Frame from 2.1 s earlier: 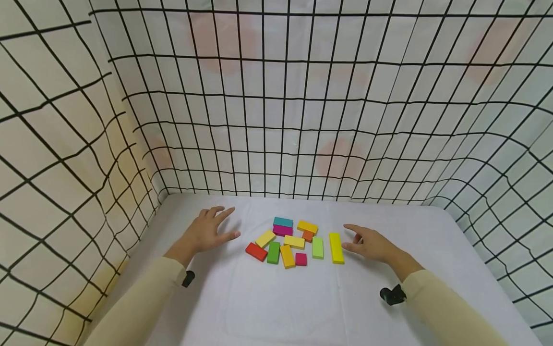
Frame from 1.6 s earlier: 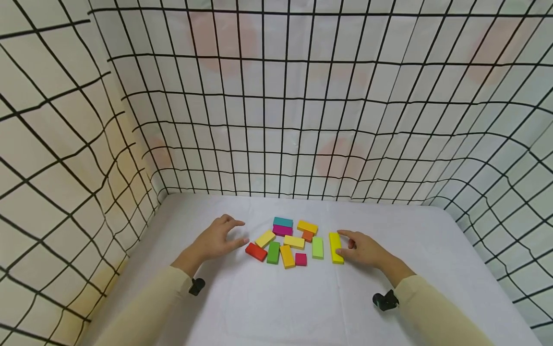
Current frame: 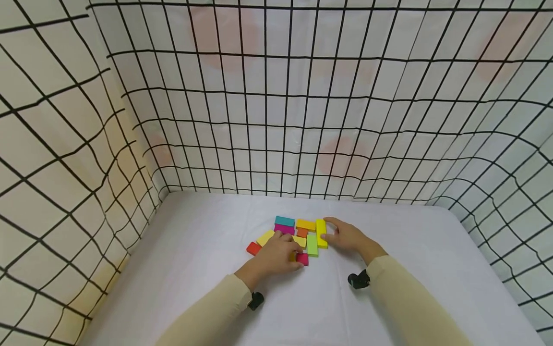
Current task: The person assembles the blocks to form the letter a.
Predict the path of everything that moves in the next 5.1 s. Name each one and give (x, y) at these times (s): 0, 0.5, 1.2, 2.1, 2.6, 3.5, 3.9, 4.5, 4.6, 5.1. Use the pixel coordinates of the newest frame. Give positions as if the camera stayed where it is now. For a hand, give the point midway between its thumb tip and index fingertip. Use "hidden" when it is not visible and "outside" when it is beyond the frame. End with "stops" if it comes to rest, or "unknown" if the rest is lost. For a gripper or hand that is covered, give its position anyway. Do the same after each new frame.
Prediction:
small pink cube: (303, 259) (303, 261) (325, 260) (324, 252) (323, 252) (323, 255) stops
left hand: (306, 260) (306, 262) (327, 261) (324, 253) (324, 251) (325, 254) (325, 255) (325, 255) (325, 255) (313, 235)

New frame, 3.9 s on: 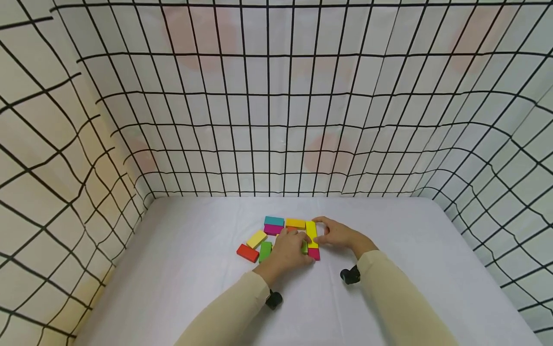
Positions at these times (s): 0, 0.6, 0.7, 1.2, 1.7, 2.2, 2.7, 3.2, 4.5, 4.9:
left hand: (315, 252) (316, 252) (315, 252) (302, 234) (294, 220) (299, 221) (300, 218) (300, 216) (285, 204) (276, 216)

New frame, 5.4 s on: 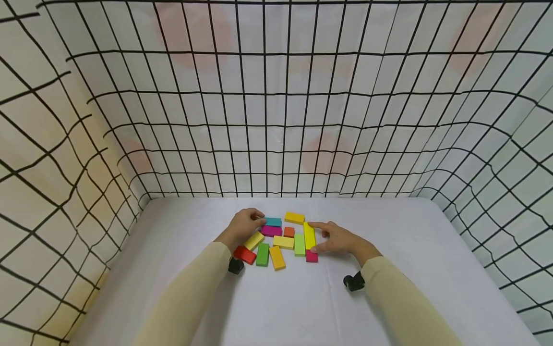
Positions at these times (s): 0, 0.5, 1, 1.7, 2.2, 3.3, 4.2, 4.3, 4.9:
left hand: (270, 219) (271, 216) (271, 215) (271, 215) (271, 215) (278, 217) (305, 238) stops

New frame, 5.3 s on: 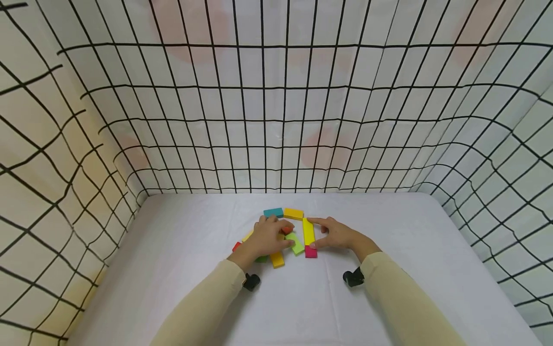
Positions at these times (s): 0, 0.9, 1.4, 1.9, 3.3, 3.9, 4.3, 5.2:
left hand: (298, 236) (292, 247) (293, 251) (294, 252) (296, 251) (281, 237) (275, 235) (275, 244)

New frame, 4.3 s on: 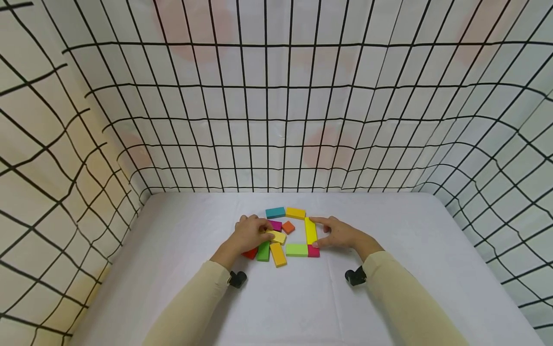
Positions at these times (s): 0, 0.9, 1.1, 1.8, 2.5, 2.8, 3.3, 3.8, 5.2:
pale yellow block: (276, 237) (276, 245) stops
orange-yellow block: (278, 255) (278, 255) (278, 255) (278, 255) (278, 255) (278, 255) (279, 268) (292, 271) (317, 269)
left hand: (277, 234) (277, 243) (277, 245) (277, 248) (278, 247) (280, 254) (282, 269) (295, 273) (320, 271)

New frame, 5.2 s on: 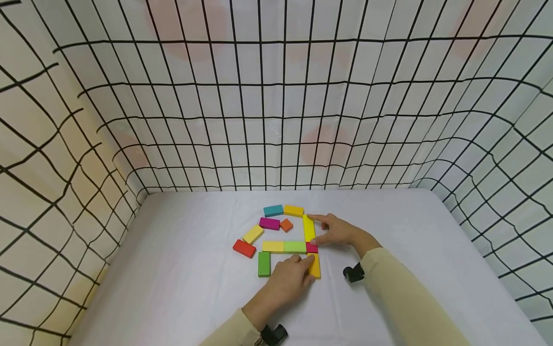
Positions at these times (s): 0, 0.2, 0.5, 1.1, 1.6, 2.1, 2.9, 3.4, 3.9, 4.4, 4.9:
left hand: (318, 268) (318, 268) (318, 267) (318, 267) (309, 263) (269, 261) (266, 264) (261, 263) stops

